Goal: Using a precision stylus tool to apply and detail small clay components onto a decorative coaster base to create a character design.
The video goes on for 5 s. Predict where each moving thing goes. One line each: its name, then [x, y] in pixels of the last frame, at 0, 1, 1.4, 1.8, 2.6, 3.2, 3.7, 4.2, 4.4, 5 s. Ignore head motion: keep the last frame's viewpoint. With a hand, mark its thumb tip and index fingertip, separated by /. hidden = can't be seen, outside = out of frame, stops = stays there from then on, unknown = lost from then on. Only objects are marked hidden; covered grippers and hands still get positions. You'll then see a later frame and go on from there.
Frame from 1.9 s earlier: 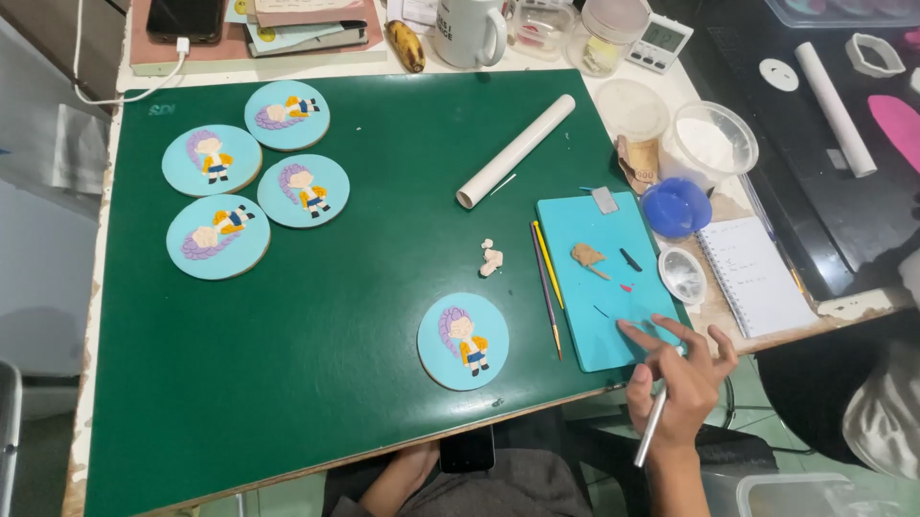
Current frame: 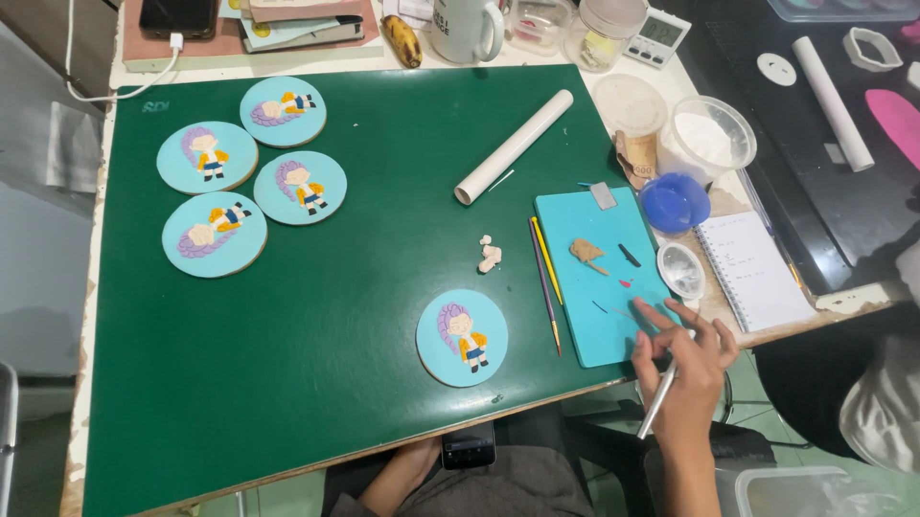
silver craft knife: [660, 395] [655, 402] [695, 401] [681, 398] [661, 392] [656, 393] [654, 391] [658, 391] [647, 392] [621, 404]
round blue coaster with clay girl: [461, 337] [461, 337] [461, 337] [461, 337] [470, 340] [483, 341] stops
black smartphone: hidden hidden [496, 449] [477, 449] hidden hidden hidden hidden hidden hidden
right hand: [638, 333]/[652, 360] [636, 344]/[642, 362] [713, 378]/[713, 351] [669, 343]/[663, 335] [642, 348]/[647, 338] [635, 352]/[645, 350] [632, 352]/[643, 349] [636, 356]/[641, 346] [629, 354]/[633, 347] [594, 356]/[598, 359]

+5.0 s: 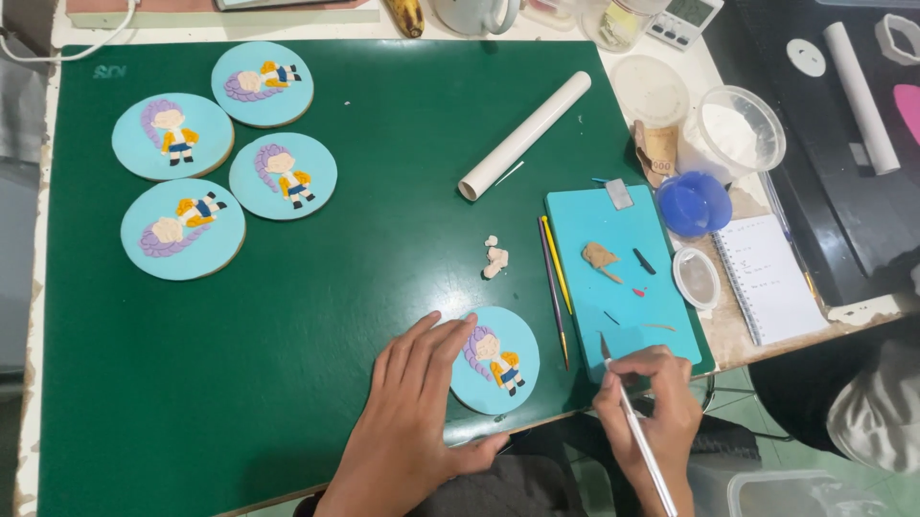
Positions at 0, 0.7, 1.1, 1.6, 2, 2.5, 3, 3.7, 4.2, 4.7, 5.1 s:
silver craft knife: [635, 428] [536, 430] [539, 424] [540, 424] [538, 427] [538, 427] [551, 421] [557, 412] [558, 411] [559, 410] [583, 416]
left hand: [507, 433]/[477, 327] [453, 389]/[468, 334] [461, 393]/[476, 338] [465, 395]/[479, 339] [468, 397]/[482, 341] [467, 396]/[482, 346] [468, 397]/[484, 347] [467, 398]/[477, 349] [468, 398]/[475, 354] [467, 398]/[477, 355] [472, 401]/[487, 353]
right hand: [608, 374]/[611, 376] [494, 382]/[497, 391] [499, 375]/[504, 388] [500, 375]/[506, 388] [500, 376]/[503, 388] [499, 378]/[503, 388] [518, 373]/[514, 372] [525, 370]/[494, 365] [523, 369]/[490, 366] [528, 365]/[499, 365] [574, 386]/[535, 351]

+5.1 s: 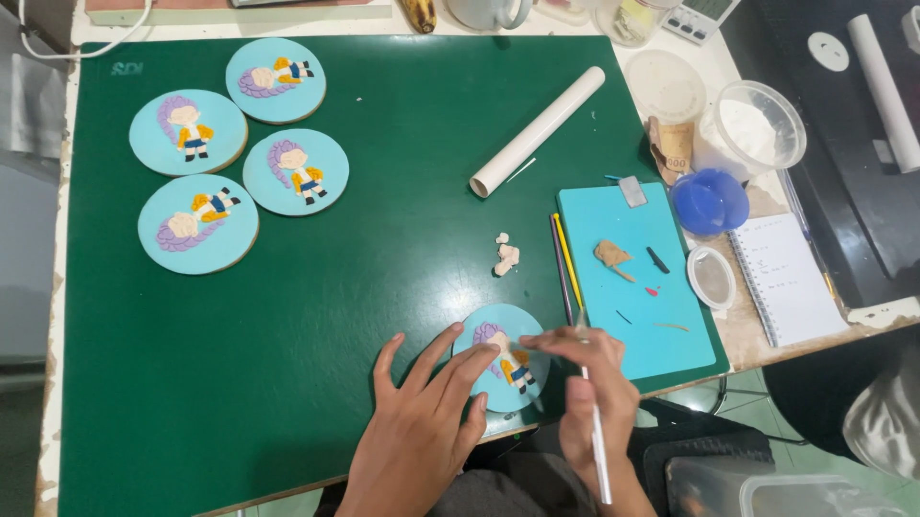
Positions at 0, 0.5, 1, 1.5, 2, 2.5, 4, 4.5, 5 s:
silver craft knife: [595, 416] [697, 431] [684, 418] [692, 410] [693, 407] [709, 409] [687, 414] [675, 410] [678, 416]
right hand: [586, 386]/[547, 351] [707, 380]/[686, 365] [681, 377]/[664, 381] [687, 368]/[668, 378] [694, 366]/[669, 371] [685, 359]/[687, 359] [669, 360]/[672, 355] [655, 365]/[658, 361] [651, 369]/[654, 366]

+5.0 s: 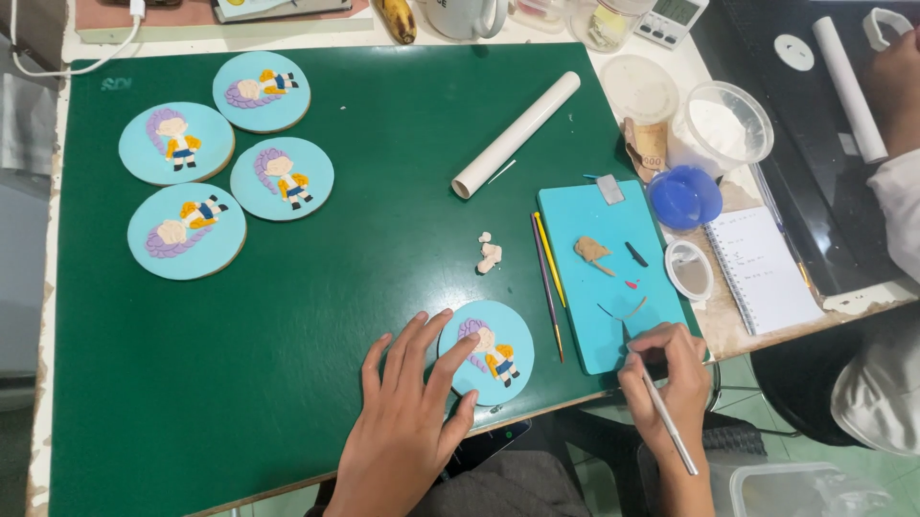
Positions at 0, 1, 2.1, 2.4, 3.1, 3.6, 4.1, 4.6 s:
silver craft knife: [658, 402] [551, 403] [550, 391] [551, 394] [551, 396] [560, 394] stops
left hand: [472, 390]/[476, 341] [458, 370]/[480, 320] [463, 373]/[482, 326] [465, 371]/[487, 329] stops
right hand: [632, 358]/[635, 355] [504, 369]/[510, 374] [509, 350]/[511, 359] [509, 351]/[509, 361] [508, 354]/[512, 363] [520, 350]/[523, 359] stops

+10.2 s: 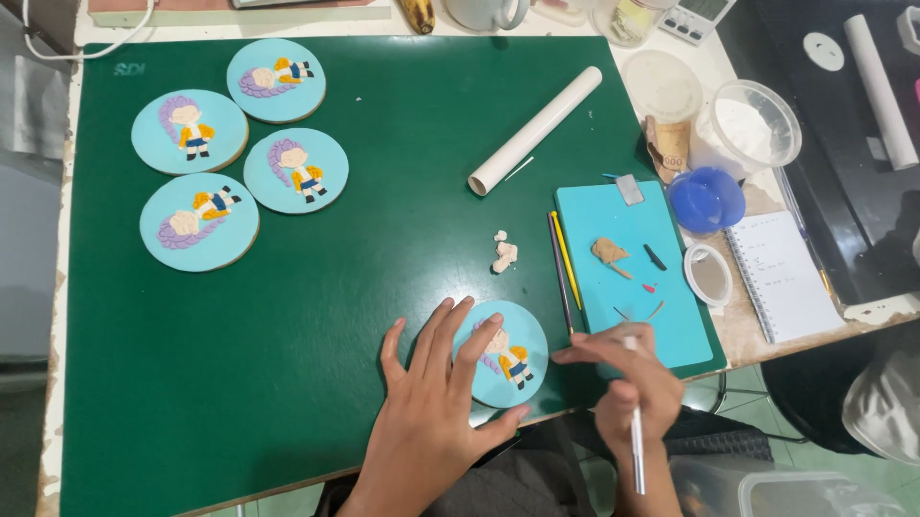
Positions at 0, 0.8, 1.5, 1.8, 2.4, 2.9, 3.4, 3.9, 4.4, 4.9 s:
silver craft knife: [635, 416] [674, 387] [684, 410] [687, 413] [697, 408] [669, 413] [673, 412] [678, 384] [671, 409] [668, 406]
round blue coaster with clay girl: [500, 353] [486, 337] [492, 342] stops
left hand: [523, 403]/[500, 325] [507, 385]/[480, 309] [511, 393]/[487, 317] stops
right hand: [623, 384]/[580, 345] [646, 357]/[652, 371] [667, 382]/[659, 401] [675, 377]/[669, 402] [676, 371]/[677, 390] [646, 372]/[637, 371] [642, 372]/[655, 392] [641, 350]/[662, 367] [651, 364]/[636, 363] [645, 357]/[626, 348]

